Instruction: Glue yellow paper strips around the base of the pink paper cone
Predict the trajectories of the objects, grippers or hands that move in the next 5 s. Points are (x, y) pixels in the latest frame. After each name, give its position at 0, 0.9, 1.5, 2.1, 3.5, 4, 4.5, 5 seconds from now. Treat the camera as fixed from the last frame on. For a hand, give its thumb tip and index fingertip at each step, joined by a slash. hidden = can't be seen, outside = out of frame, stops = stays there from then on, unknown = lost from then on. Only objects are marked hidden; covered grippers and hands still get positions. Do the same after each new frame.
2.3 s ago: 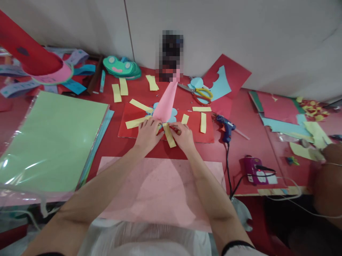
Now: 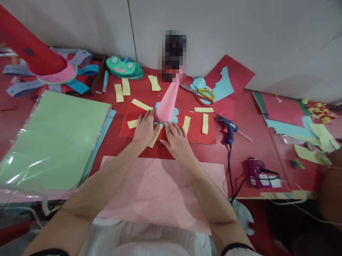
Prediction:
left hand: (157, 123)/(156, 109) (153, 121)/(154, 108) (163, 134)/(162, 127) (163, 133)/(161, 126) (164, 135)/(163, 126) (162, 136)/(164, 127) (162, 134)/(165, 127) (160, 135)/(162, 127)
right hand: (160, 138)/(164, 125) (161, 136)/(163, 125) (167, 135)/(163, 126) stops

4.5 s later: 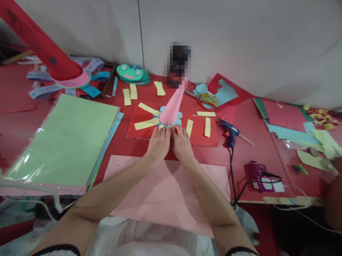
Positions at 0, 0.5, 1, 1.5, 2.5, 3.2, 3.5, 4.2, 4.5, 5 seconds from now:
left hand: (166, 136)/(169, 129) (165, 137)/(166, 129) (162, 134)/(166, 129) (165, 136)/(165, 127) (174, 119)/(167, 100) (170, 120)/(169, 98) (175, 123)/(166, 94) (170, 123)/(164, 94) (159, 122)/(159, 103) (151, 123)/(153, 112)
right hand: (172, 136)/(168, 127) (171, 136)/(168, 128) (174, 132)/(170, 126) (173, 134)/(169, 127) (182, 130)/(178, 125) (189, 128)/(184, 124) (189, 127)/(186, 123) (202, 126)/(200, 121) (209, 126)/(207, 121) (230, 133)/(232, 137)

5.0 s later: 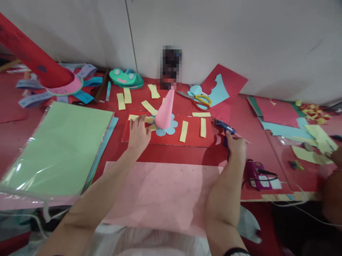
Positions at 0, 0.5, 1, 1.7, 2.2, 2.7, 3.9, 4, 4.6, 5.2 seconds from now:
blue hot glue gun: (227, 129) (229, 126) (195, 122) (187, 125) (187, 123) (185, 125) (184, 125) (184, 124) (186, 126) (194, 123)
left hand: (146, 127)/(148, 115) (149, 127)/(152, 127) (152, 129)/(153, 125) (151, 127)/(154, 126) (150, 127)/(153, 124) (152, 129)/(157, 127) stops
right hand: (225, 132)/(228, 136) (229, 129)/(228, 131) (188, 130)/(198, 127) (183, 130)/(190, 129) (182, 129)/(190, 127) (183, 131)/(189, 127) (184, 132)/(187, 125) (185, 131)/(189, 124) (184, 132)/(188, 130) (192, 131)/(196, 126)

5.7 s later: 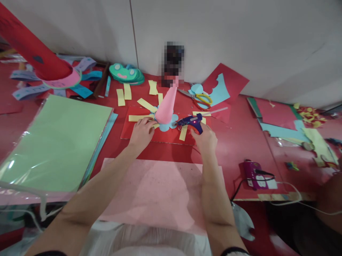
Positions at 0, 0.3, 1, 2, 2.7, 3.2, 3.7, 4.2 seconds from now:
blue hot glue gun: (194, 122) (195, 120) (200, 120) (224, 126) (223, 129) stops
yellow paper strip: (204, 121) (204, 121) (204, 121) (204, 121) (204, 121) (205, 122) (167, 124) (163, 131)
right hand: (192, 129)/(197, 122) (195, 129)/(197, 121) (195, 127)/(201, 123) (224, 128)/(221, 132) (201, 138)/(203, 131) (206, 126)/(202, 129) (173, 136)/(169, 137) (171, 140)/(168, 141)

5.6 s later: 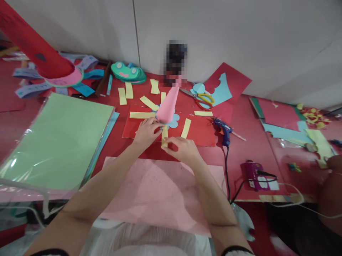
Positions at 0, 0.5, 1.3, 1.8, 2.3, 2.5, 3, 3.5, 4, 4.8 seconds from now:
pink paper cone with blue flower base: (168, 107) (168, 107) (168, 107) (168, 107) (168, 107) (168, 107) (168, 107) (168, 107) (168, 107) (166, 99)
yellow paper strip: (165, 137) (164, 138) (164, 138) (163, 139) (163, 138) (163, 138) (163, 138) (163, 138) (163, 138) (147, 130)
yellow paper strip: (129, 90) (129, 90) (129, 90) (129, 90) (129, 90) (125, 89) (123, 89) (138, 77) (186, 123) (187, 124)
left hand: (160, 129)/(164, 127) (160, 128)/(163, 125) (159, 130)/(162, 127) (149, 120)/(155, 118) (141, 104)/(134, 97) (140, 104)/(133, 96) (138, 103)/(134, 97) (124, 83)/(125, 79) (182, 140)/(187, 141) (170, 108)/(164, 81)
right hand: (166, 144)/(166, 143) (172, 136)/(166, 130) (170, 137)/(163, 128) (168, 138)/(162, 129) (168, 137)/(161, 129) (168, 137)/(160, 129) (168, 137)/(160, 129) (180, 126)/(174, 123) (183, 126)/(183, 129) (186, 124)/(185, 124)

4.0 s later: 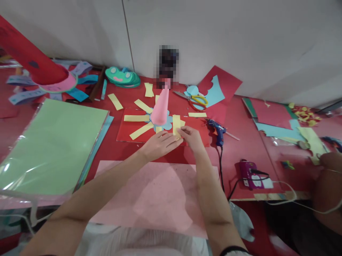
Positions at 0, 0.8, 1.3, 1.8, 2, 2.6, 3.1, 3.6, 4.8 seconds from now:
pink paper cone with blue flower base: (161, 110) (158, 102) (158, 110) stops
yellow paper strip: (159, 130) (142, 133) (144, 129) (136, 131) stops
yellow paper strip: (176, 126) (179, 127) (164, 136) (155, 143) (156, 145) (154, 141) (153, 141) (155, 135) (155, 141)
left hand: (175, 142)/(181, 143) (163, 111)/(156, 85) (146, 115)/(147, 119) (156, 133)/(154, 136) (157, 135)/(156, 136) (151, 144)/(147, 142) (149, 141)/(147, 140) (153, 145)/(158, 135) (157, 145)/(156, 133)
right hand: (176, 129)/(177, 131) (179, 126)/(179, 126) (164, 136)/(167, 137) (161, 135)/(161, 135) (160, 135)/(161, 137) (159, 131)/(159, 133) (162, 130)/(161, 132) (164, 131)/(161, 131) (163, 140)/(157, 132)

